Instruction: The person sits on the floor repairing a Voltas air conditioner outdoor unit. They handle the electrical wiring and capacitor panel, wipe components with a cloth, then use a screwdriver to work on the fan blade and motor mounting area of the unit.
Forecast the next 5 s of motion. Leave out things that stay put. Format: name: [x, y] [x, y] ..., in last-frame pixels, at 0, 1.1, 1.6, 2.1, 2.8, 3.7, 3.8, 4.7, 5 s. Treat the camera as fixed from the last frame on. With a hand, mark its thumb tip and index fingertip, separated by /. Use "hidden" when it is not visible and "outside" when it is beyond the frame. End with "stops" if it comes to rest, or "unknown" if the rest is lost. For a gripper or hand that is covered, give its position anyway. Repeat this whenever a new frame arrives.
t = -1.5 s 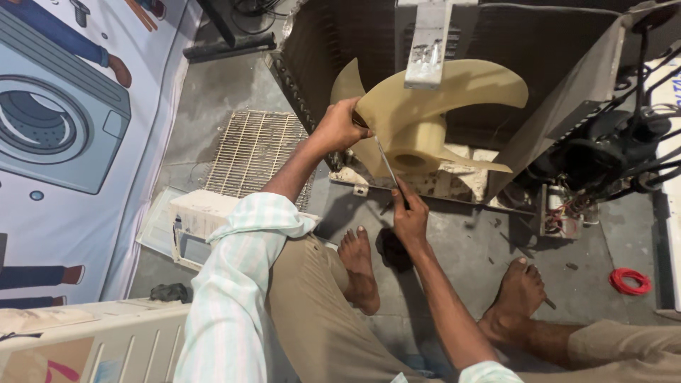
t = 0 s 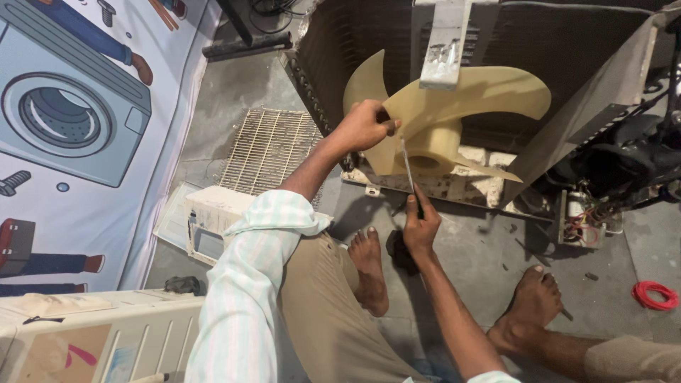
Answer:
green-handled screwdriver: [411, 179] [400, 172] [404, 173] [405, 179] [397, 183] [408, 177] [416, 177] [392, 186] [415, 172]
left hand: [397, 124]/[394, 121] [388, 121]/[390, 107] [386, 122]/[389, 106] [383, 122]/[389, 104] [393, 123]/[394, 108] [394, 123]/[396, 109] [397, 123]/[398, 108] [401, 123]/[403, 103] [406, 118]/[405, 111]
right hand: [410, 198]/[415, 184] [401, 192]/[405, 177] [403, 196]/[409, 182] [406, 196]/[411, 182] [397, 193]/[387, 195] [410, 183]/[399, 190] [419, 183]/[415, 173] [384, 205]/[392, 188] [406, 190]/[418, 175]

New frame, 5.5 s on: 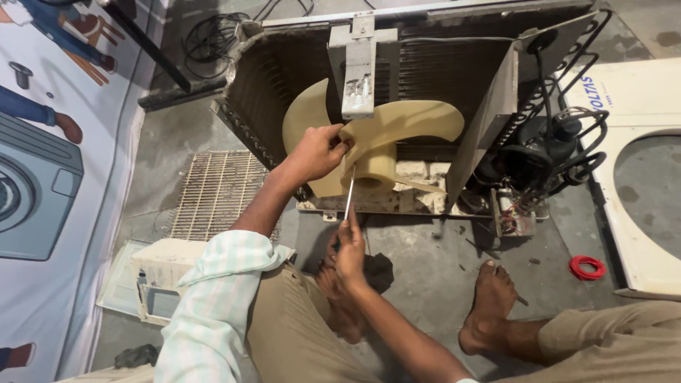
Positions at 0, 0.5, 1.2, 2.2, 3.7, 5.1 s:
green-handled screwdriver: [347, 210] [348, 208] [348, 212] [345, 211] [314, 227] [351, 201]
left hand: [349, 144]/[350, 137] [356, 144]/[357, 135] [358, 144]/[361, 128] [354, 144]/[358, 123] [340, 145]/[344, 131] [334, 129]/[334, 143]
right hand: [344, 222]/[350, 204] [344, 222]/[351, 204] [346, 219]/[353, 202] [343, 222]/[348, 205] [317, 237]/[312, 236] [352, 212]/[352, 199]

